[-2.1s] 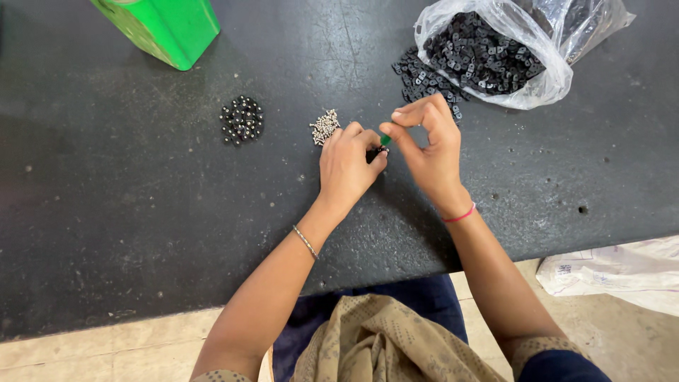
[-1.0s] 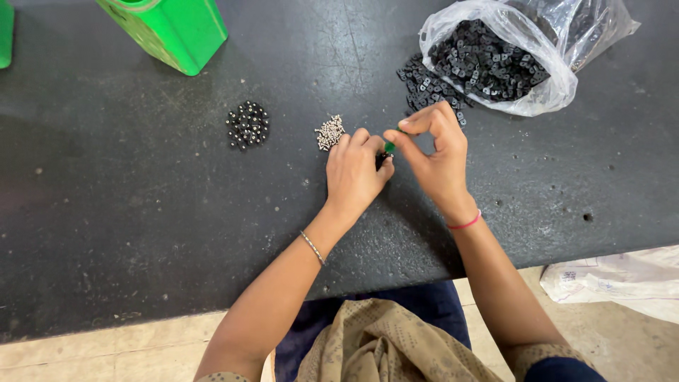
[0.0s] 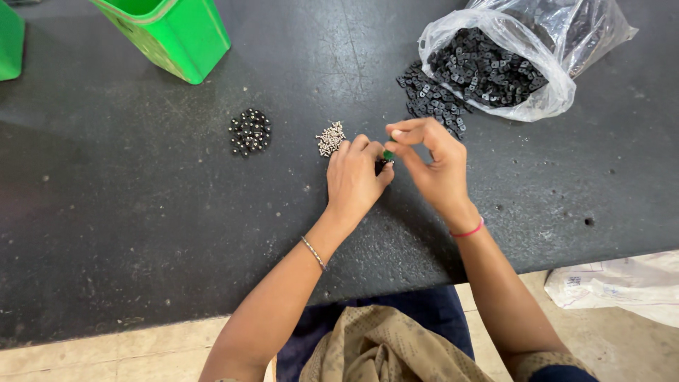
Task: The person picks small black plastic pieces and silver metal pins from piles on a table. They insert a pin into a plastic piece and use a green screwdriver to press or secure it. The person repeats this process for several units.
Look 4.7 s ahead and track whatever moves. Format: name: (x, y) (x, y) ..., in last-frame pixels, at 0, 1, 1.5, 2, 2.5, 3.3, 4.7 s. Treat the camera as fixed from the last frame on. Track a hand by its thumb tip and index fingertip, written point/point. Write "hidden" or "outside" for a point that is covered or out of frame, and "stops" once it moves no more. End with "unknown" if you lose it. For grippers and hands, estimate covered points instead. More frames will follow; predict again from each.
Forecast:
green screwdriver: (390, 151) (392, 149) (391, 148) (388, 154) (442, 130) hidden (505, 162)
left hand: (388, 166)/(381, 158) (388, 167)/(380, 159) (388, 167)/(381, 159) (387, 167)/(379, 159) (384, 161)/(379, 156) (319, 127)/(323, 122) (361, 141)/(351, 108)
right hand: (392, 145)/(400, 140) (394, 146)/(403, 139) (398, 146)/(401, 137) (391, 151)/(400, 144) (446, 115)/(471, 115) (466, 123)/(477, 118) (458, 122)/(462, 117)

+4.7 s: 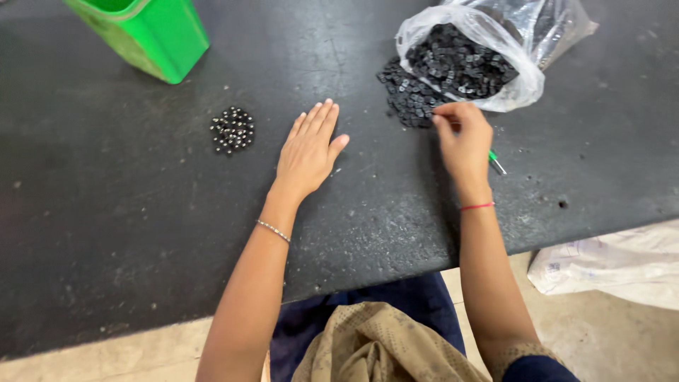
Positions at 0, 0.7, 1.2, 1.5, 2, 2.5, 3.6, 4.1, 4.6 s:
small black plastic piece: hidden hidden hidden (372, 102) (329, 107) (325, 111) (342, 116) (346, 115) (312, 104)
left hand: (345, 137)/(333, 106) (326, 113)/(325, 98) (325, 110)/(322, 101) (337, 119)/(332, 100) (325, 110)/(326, 106) (317, 113)/(322, 109) (337, 120)/(339, 116) (338, 120)/(340, 115) (313, 108)/(311, 103)
right hand: (438, 116)/(441, 111) (402, 105)/(401, 101) (399, 107)/(404, 101) (381, 107)/(380, 100) (353, 134)/(350, 123) (349, 132)/(347, 126) (351, 119)/(350, 111) (353, 120)/(351, 110) (347, 145)/(344, 134)

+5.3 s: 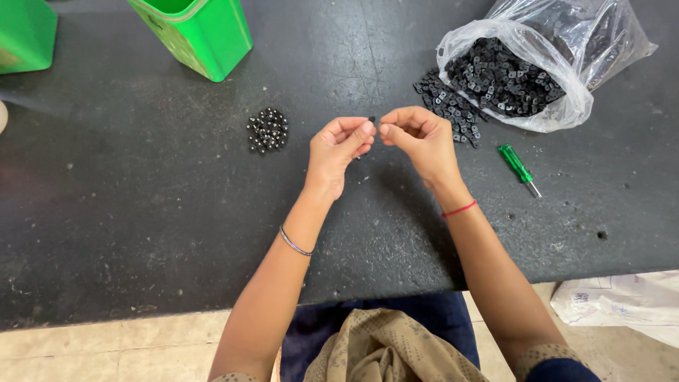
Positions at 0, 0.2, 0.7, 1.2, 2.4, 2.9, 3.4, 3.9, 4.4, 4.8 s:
green screwdriver: (519, 169) (519, 169) (519, 169) (519, 169) (519, 169) (514, 159) (453, 173) (423, 170) (419, 172) (411, 179)
small black plastic piece: (371, 120) (375, 121) (377, 122) (379, 127) (404, 151) (402, 180) stops
silver metal pin: (380, 129) (379, 127) (378, 125) (380, 129) (409, 151) (407, 179) (406, 181) stops
left hand: (367, 127)/(366, 123) (369, 127)/(369, 124) (370, 127)/(371, 124) (371, 129)/(374, 128) (404, 157)/(404, 147) (399, 184)/(398, 175) stops
right hand: (386, 128)/(387, 119) (386, 128)/(386, 119) (384, 128)/(386, 121) (385, 132)/(384, 118) (421, 151)/(420, 141) (509, 162)/(520, 155) (447, 172)/(473, 142) (420, 170)/(435, 145) (418, 170)/(428, 145) (416, 162)/(426, 160)

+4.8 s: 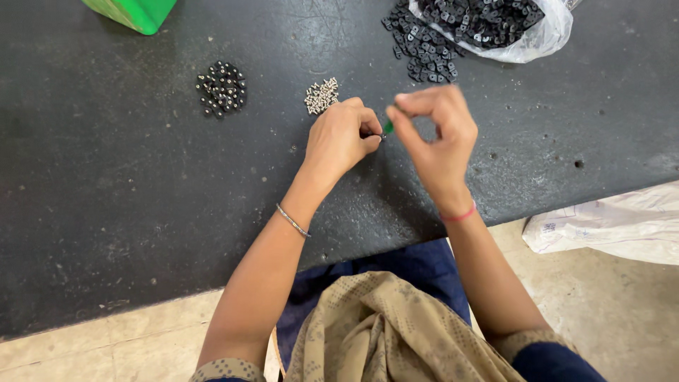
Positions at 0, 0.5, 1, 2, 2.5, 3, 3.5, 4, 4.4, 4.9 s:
right hand: (394, 109)/(404, 105) (402, 106)/(418, 108) (402, 113)/(407, 111) (397, 112)/(407, 108) (394, 115)/(411, 110) (393, 116)/(403, 112) (396, 112)/(410, 109) (397, 113)/(405, 112) (392, 113)/(411, 111) (398, 119)/(405, 106)

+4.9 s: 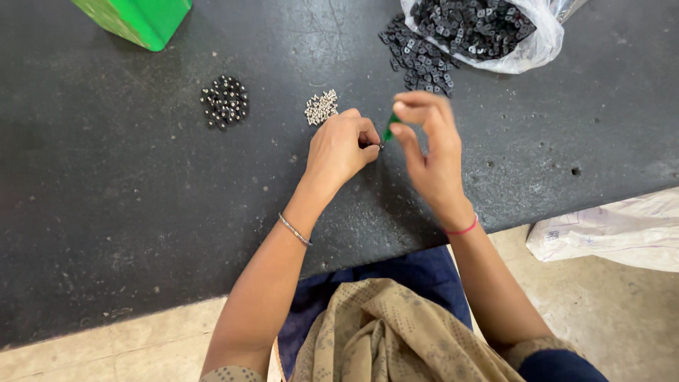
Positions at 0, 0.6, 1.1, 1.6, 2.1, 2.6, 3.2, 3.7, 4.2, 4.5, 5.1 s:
green screwdriver: (392, 128) (391, 136) (394, 131) (403, 126) (408, 128) (414, 128) (396, 133) (390, 130) (387, 124) stops
left hand: (374, 150)/(371, 143) (374, 150)/(371, 143) (373, 150)/(370, 143) (376, 149)/(373, 141) (376, 156)/(370, 146) (382, 151)/(378, 139) (380, 149)/(377, 141) (382, 145)/(377, 138) (384, 139)/(379, 132) stops
right hand: (395, 129)/(402, 117) (387, 126)/(410, 120) (399, 131)/(407, 122) (406, 118)/(422, 109) (413, 123)/(429, 113) (420, 122)/(438, 112) (401, 131)/(410, 116) (396, 127)/(401, 114) (387, 107)/(404, 102) (386, 109)/(403, 105) (386, 113)/(396, 111)

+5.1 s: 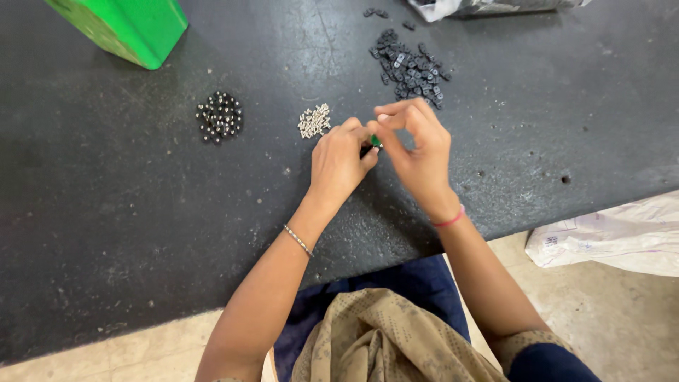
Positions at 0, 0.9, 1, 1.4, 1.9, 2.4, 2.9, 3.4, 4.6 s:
right hand: (377, 125)/(387, 123) (385, 123)/(387, 119) (380, 125)/(387, 121) (383, 109)/(398, 110) (382, 122)/(389, 117) (376, 124)/(384, 118) (377, 122)/(394, 114) (383, 134)/(388, 125) (378, 125)/(386, 120)

